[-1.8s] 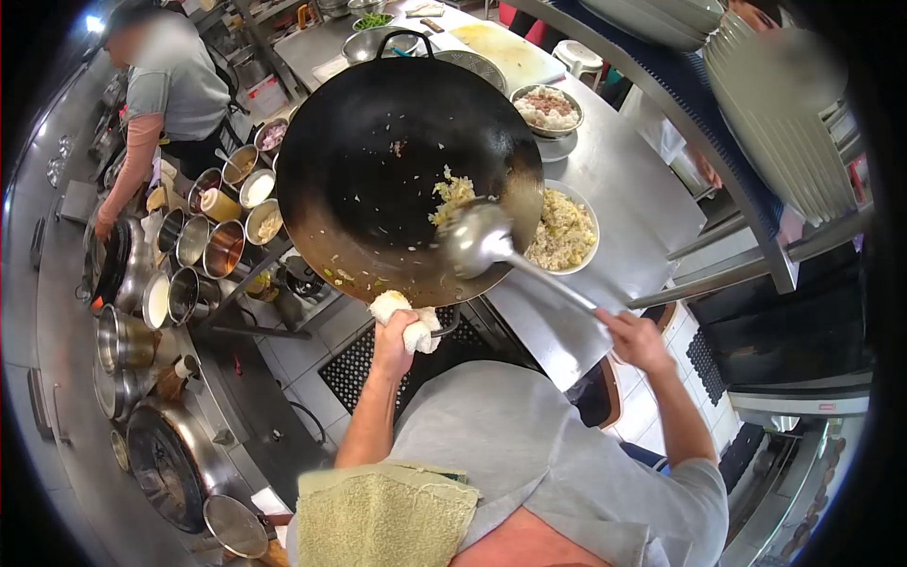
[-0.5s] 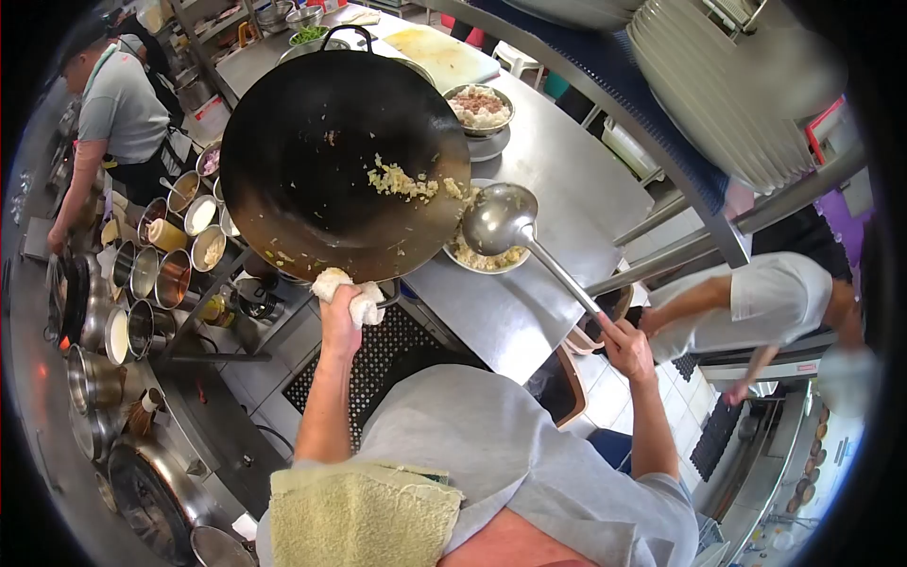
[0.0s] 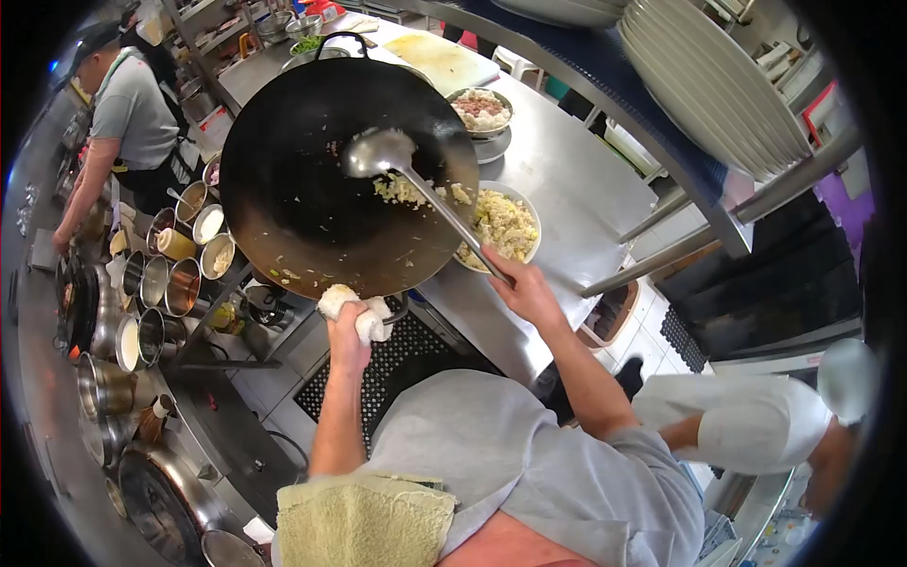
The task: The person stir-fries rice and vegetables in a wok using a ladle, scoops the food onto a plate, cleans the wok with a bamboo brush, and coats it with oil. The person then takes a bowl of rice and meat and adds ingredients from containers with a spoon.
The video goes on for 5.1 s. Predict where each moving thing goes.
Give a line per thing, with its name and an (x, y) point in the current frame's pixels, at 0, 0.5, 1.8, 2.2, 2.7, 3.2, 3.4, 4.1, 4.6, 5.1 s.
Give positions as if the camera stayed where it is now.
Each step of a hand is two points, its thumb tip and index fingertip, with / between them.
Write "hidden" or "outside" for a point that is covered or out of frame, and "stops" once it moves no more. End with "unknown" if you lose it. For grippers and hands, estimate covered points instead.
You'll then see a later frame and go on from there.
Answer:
large black wok: (350, 177) (350, 185) (242, 361) (171, 464) (145, 505) (152, 518) stops
steel ladle with wooden handle: (442, 207) (481, 211) (344, 322) (192, 398) (128, 408) (116, 461) (127, 489) outside outside outside
crumpled white cloth: (357, 312) (366, 320) (311, 462) (235, 511) (180, 513) (190, 516) (233, 529) outside (287, 565) (183, 527)
bamboo wok brush: (153, 421) (153, 421) (153, 421) (153, 421) (153, 421) (153, 421) (153, 421) (153, 421) (153, 421) (142, 406)
left hand: (361, 304)/(360, 294) (366, 314)/(372, 305) (303, 458)/(307, 455) (228, 507)/(231, 508) (172, 518)/(172, 510) (193, 532)/(185, 522) (224, 532)/(226, 530) outside (283, 566)/outside (177, 537)/(177, 528)
right hand: (502, 284)/(495, 252) (545, 286)/(533, 263) (423, 358)/(393, 337) (255, 388)/(240, 392) (148, 388)/(147, 391) (122, 442)/(125, 449) (138, 480)/(133, 481) outside (190, 541)/(196, 546) (146, 402)/(141, 391)

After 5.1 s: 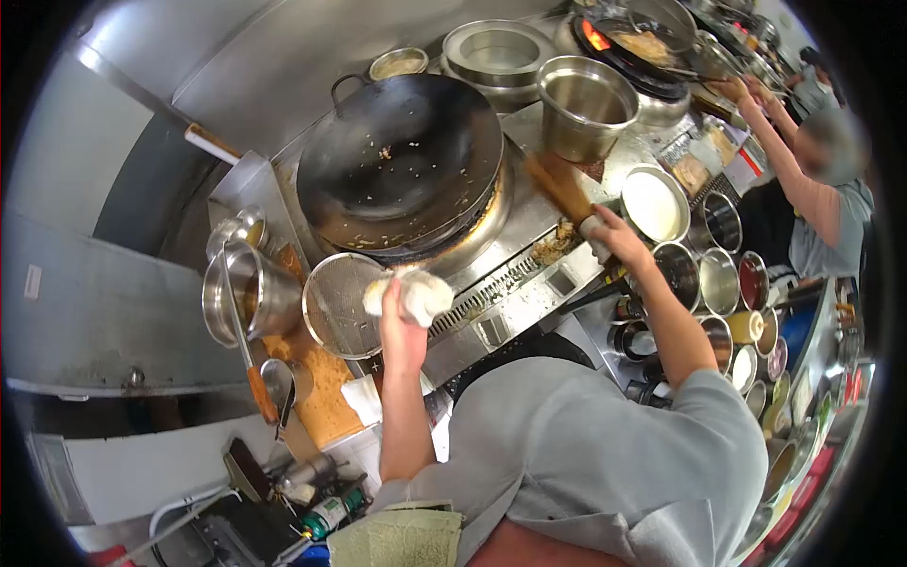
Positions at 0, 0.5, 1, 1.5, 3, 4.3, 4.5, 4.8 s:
large black wok: (400, 163) (401, 161) (391, 168) (389, 173) (394, 162) (353, 157) (365, 147) (362, 148)
crumpled white cloth: (410, 296) (420, 250) (433, 243) (430, 241) (423, 248) (394, 291) (399, 293) (402, 295)
bamboo wok brush: (570, 198) (579, 173) (393, 150) (382, 159) (365, 113) (382, 89) (410, 204) (451, 144)
left hand: (390, 283)/(402, 271) (415, 226)/(425, 231) (428, 227)/(430, 225) (428, 227)/(430, 224) (426, 235)/(428, 233) (400, 283)/(387, 273) (403, 288)/(386, 274) (408, 292)/(385, 276)
right hand: (589, 234)/(594, 208) (617, 247)/(609, 192) (434, 153)/(417, 138) (410, 171)/(400, 150) (407, 132)/(391, 115) (481, 133)/(457, 91) (496, 227)/(468, 192) (537, 190)/(509, 147)

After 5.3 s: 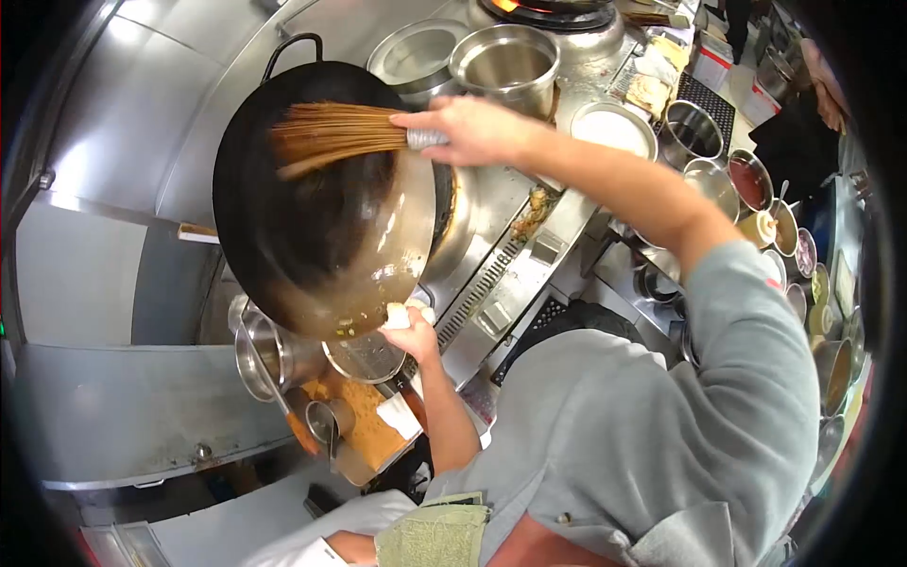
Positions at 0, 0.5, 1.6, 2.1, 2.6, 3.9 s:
large black wok: (325, 200) (325, 203) (347, 198) stops
steel ladle with wooden handle: (262, 371) (262, 371) (262, 371) (262, 371) (262, 371) (284, 311)
crumpled white cloth: (405, 316) (411, 306) (392, 269) (415, 310) (380, 444) (400, 429)
bamboo wok brush: (354, 135) (397, 147) (523, 190) (529, 194) stops
left hand: (407, 308)/(380, 305) (412, 302)/(379, 301) (376, 258)/(382, 256) (403, 304)/(408, 292) (388, 448)/(359, 425) (407, 450)/(385, 389)
right hand: (453, 161)/(421, 140) (470, 160)/(441, 142) (568, 239)/(560, 199) (569, 298)/(544, 269) (392, 397)/(381, 391) (340, 366)/(318, 342)

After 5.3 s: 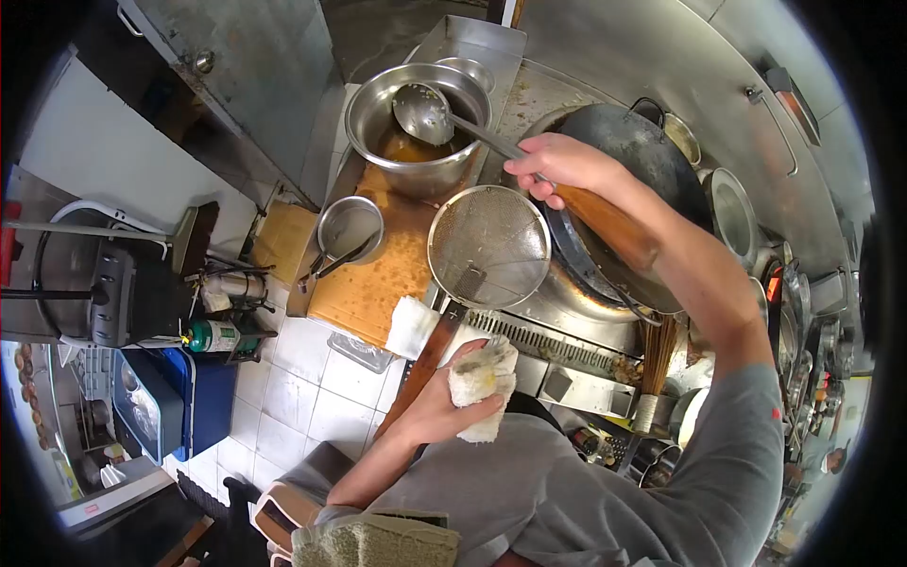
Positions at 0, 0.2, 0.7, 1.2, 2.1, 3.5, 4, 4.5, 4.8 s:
steel ladle with wooden handle: (503, 147) (492, 147) (504, 168) (597, 181) (707, 308) (478, 150) (573, 147) (692, 328) (655, 283)
crumpled white cloth: (482, 386) (472, 382) (430, 380) (457, 396) (520, 362) (508, 362) stops
left hand: (500, 402)/(489, 343) (486, 396)/(475, 341) (439, 400)/(435, 349) (481, 427)/(486, 375) (538, 382)/(536, 347) (510, 386)/(480, 336) (505, 379)/(486, 340) (536, 429)/(546, 411) (573, 479)/(586, 462)
right hand: (507, 169)/(529, 176) (490, 161)/(509, 168) (539, 200)/(521, 194) (657, 234)/(616, 210) (701, 360)/(706, 335) (472, 187)/(496, 208) (640, 199)/(623, 209) (696, 385)/(697, 365) (668, 364)/(678, 345)

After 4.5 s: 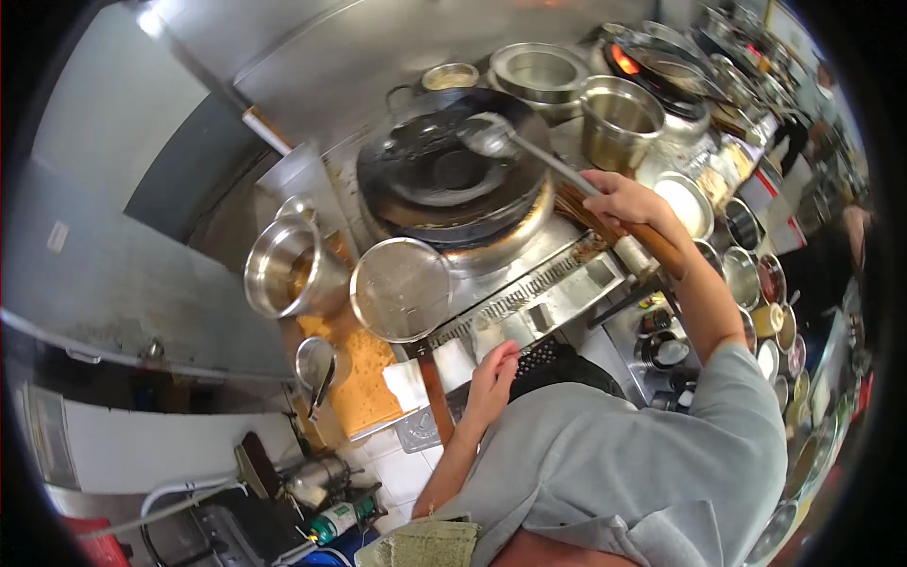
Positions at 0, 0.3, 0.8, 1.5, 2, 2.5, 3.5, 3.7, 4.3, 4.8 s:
steel ladle with wooden handle: (564, 170) (521, 180) (570, 193) hidden hidden hidden (565, 187) stops
steel bowl of rice and meat: hidden hidden outside outside outside outside (755, 565) (758, 504) (738, 404) (707, 377)
left hand: (518, 361)/(516, 343) (614, 362)/(613, 340) (623, 331)/(625, 317) (617, 308)/(611, 296) (608, 302)/(603, 292) (612, 308)/(605, 298) (620, 328)/(615, 315) (670, 408)/(664, 410) (710, 393)/(709, 391) (668, 391)/(669, 368)
right hand: (584, 200)/(572, 188) (567, 213)/(560, 194) (711, 267)/(710, 231) (675, 516)/(679, 511) outside outside outside (720, 544)/(723, 540) (740, 428)/(739, 428) (761, 446)/(758, 446)

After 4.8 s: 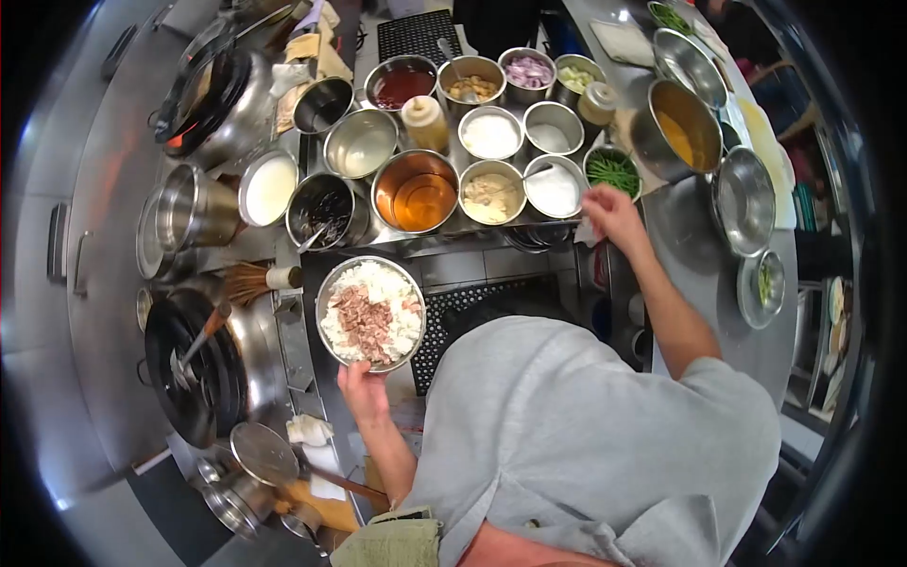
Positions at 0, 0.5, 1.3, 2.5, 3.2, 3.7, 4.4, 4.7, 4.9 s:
steel bowl of rice and meat: (371, 313) (397, 280) (410, 273) (455, 267) (503, 230) (496, 235) (489, 225) (491, 220) (511, 203)
small metal spoon: (539, 173) (510, 192) (513, 186) (563, 185) (645, 166) (567, 131) (571, 134) (575, 130) (601, 121)
left hand: (365, 362)/(356, 335) (380, 329)/(375, 304) (391, 318)/(390, 298) (422, 311)/(422, 290) (464, 266)/(468, 252) (456, 277)/(456, 257) (454, 275)/(451, 250) (456, 268)/(453, 241) (472, 246)/(473, 227)
right hand: (582, 203)/(583, 201) (516, 184)/(512, 185) (554, 165)/(543, 175) (590, 175)/(579, 181) (651, 154)/(632, 159) (579, 121)/(574, 126) (585, 128)/(577, 135) (603, 125)/(592, 129) (642, 118)/(627, 123)

